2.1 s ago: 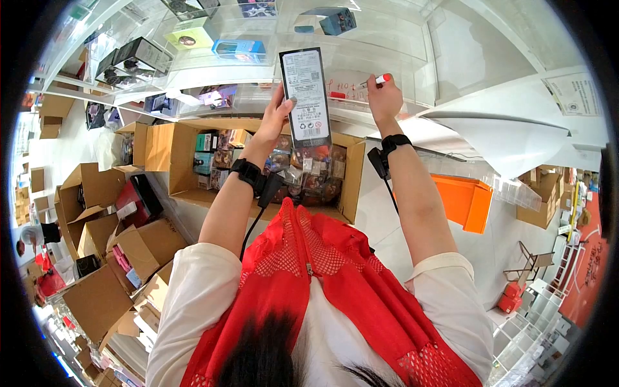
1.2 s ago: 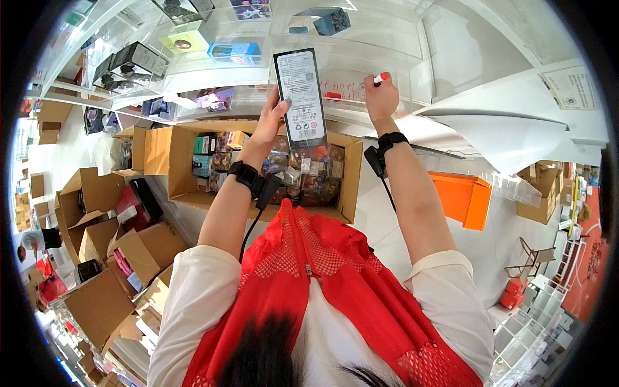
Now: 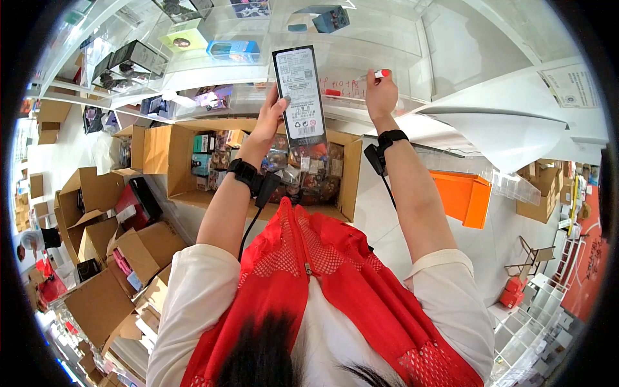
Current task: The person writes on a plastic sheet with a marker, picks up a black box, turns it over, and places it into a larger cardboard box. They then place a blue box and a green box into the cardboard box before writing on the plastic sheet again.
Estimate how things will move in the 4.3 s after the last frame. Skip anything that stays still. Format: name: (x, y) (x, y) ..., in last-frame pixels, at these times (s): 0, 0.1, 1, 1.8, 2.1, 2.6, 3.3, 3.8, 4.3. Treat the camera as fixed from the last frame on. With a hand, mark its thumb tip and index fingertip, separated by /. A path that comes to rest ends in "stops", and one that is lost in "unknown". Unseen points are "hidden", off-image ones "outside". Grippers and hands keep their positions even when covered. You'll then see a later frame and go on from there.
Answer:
red and white marker: (379, 74) (379, 74) (281, 197) (284, 251) (289, 217) (256, 208) (309, 203) (305, 204) (301, 205)
black box with white label: (299, 96) (299, 96) (239, 186) (230, 243) (242, 217) (203, 180) (242, 189) stops
left hand: (285, 99)/(281, 83) (285, 99)/(281, 83) (228, 197)/(223, 165) (225, 242)/(215, 214) (232, 219)/(240, 214) (194, 176)/(205, 184) (235, 208)/(241, 204) (239, 192)/(237, 185) (247, 192)/(249, 180)
right hand: (369, 71)/(379, 74) (372, 69)/(381, 74) (265, 232)/(266, 210) (251, 261)/(281, 234) (262, 226)/(287, 206) (238, 214)/(253, 203) (298, 210)/(308, 200) (294, 212)/(304, 202) (291, 215)/(299, 203)

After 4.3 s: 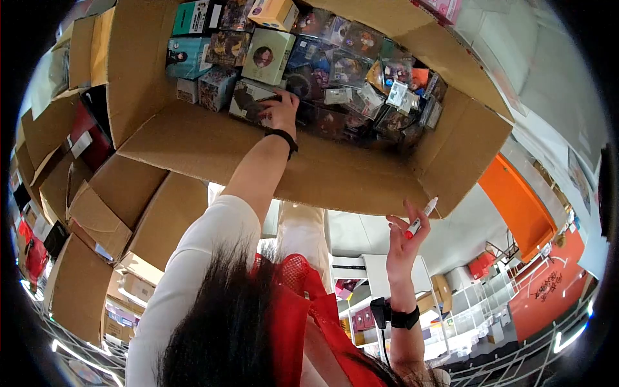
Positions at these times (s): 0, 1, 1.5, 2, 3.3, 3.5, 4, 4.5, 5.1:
red and white marker: (422, 218) (455, 269) (513, 371) hidden hidden hidden hidden hidden hidden
left hand: (277, 115)/(284, 93) (233, 115)/(244, 98) (65, 197)/(68, 168) (213, 321)/(209, 309) (74, 291)/(67, 278) (59, 290)/(52, 274) unknown
right hand: (396, 226)/(417, 210) (425, 291)/(431, 278) (496, 377)/(510, 374) unknown

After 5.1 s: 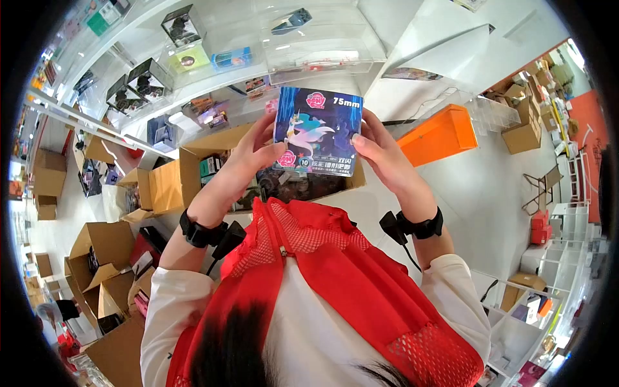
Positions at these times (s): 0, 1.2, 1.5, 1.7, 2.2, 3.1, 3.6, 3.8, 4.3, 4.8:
red and white marker: hidden hidden hidden hidden hidden (320, 51) (367, 38) (355, 39) (360, 45) (346, 46)
dark blue cartoon pony box: (318, 132) (252, 148) stops
left hand: (283, 144)/(280, 116) (171, 261)/(171, 257) (177, 243)/(176, 238) (178, 258)/(178, 253) (173, 213)/(174, 206) (308, 65)/(304, 60) (308, 72)/(305, 70) stops
right hand: (351, 136)/(348, 107) (248, 159)/(259, 148) (254, 161)/(256, 150) (251, 159)/(253, 152) (276, 160)/(277, 148) (331, 53)/(329, 48) (357, 43)/(356, 40) (349, 37)/(351, 41) (354, 41)/(356, 48) (342, 45)/(343, 51)

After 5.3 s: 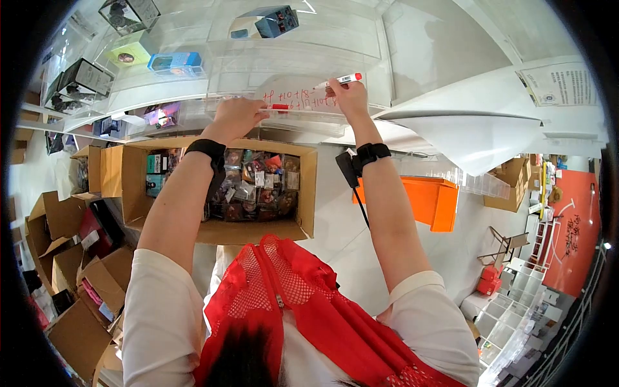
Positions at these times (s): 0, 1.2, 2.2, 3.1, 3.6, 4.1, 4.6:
red and white marker: (339, 81) (369, 89) (278, 93) (286, 85) (291, 81) stops
light green box with portrait: (130, 52) (130, 52) (130, 52) (130, 52) (133, 52) (132, 34) (54, 146)
left hand: (268, 115)/(263, 107) (265, 115)/(261, 106) (266, 114)/(262, 106) (260, 116)/(264, 97) (118, 61)/(119, 46) (115, 54)/(110, 37) (23, 174)/(48, 164)
right hand: (329, 81)/(330, 89) (368, 80)/(361, 85) (293, 93)/(291, 91) (341, 162)/(344, 146) (263, 333)/(266, 332) (258, 317)/(265, 314) (81, 262)/(57, 244)

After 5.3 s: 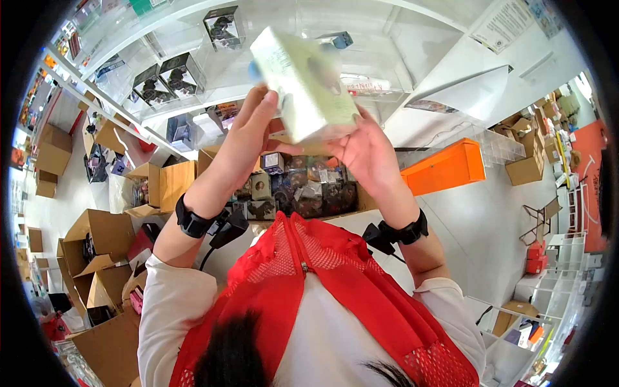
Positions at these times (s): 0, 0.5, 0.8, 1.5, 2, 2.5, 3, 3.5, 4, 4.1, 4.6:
red and white marker: (351, 78) (351, 78) (351, 78) (351, 78) (351, 78) (351, 78) (351, 78) (351, 74) (392, 76) (396, 74) (397, 80)
light green box with portrait: (306, 85) (327, 106) (319, 156) (279, 184) (279, 185) (280, 187) (280, 187) hidden hidden hidden hidden
left hand: (274, 91)/(283, 83) (311, 128)/(303, 107) (245, 158)/(236, 140) (209, 201)/(206, 196) (204, 214)/(201, 212) (208, 189)/(208, 183) (287, 116)/(291, 109) (355, 89)/(352, 83) (381, 91)/(374, 88) (385, 94)/(377, 89) (387, 96)/(377, 90)
right hand: (360, 114)/(339, 102) (345, 152)/(362, 110) (333, 156)/(339, 151) (284, 190)/(291, 187) (277, 193)/(275, 185) (284, 182)/(284, 173) (358, 78)/(356, 72) (361, 77)/(361, 74) (388, 73)/(392, 75) (390, 72)/(393, 75) (390, 78)/(395, 82)

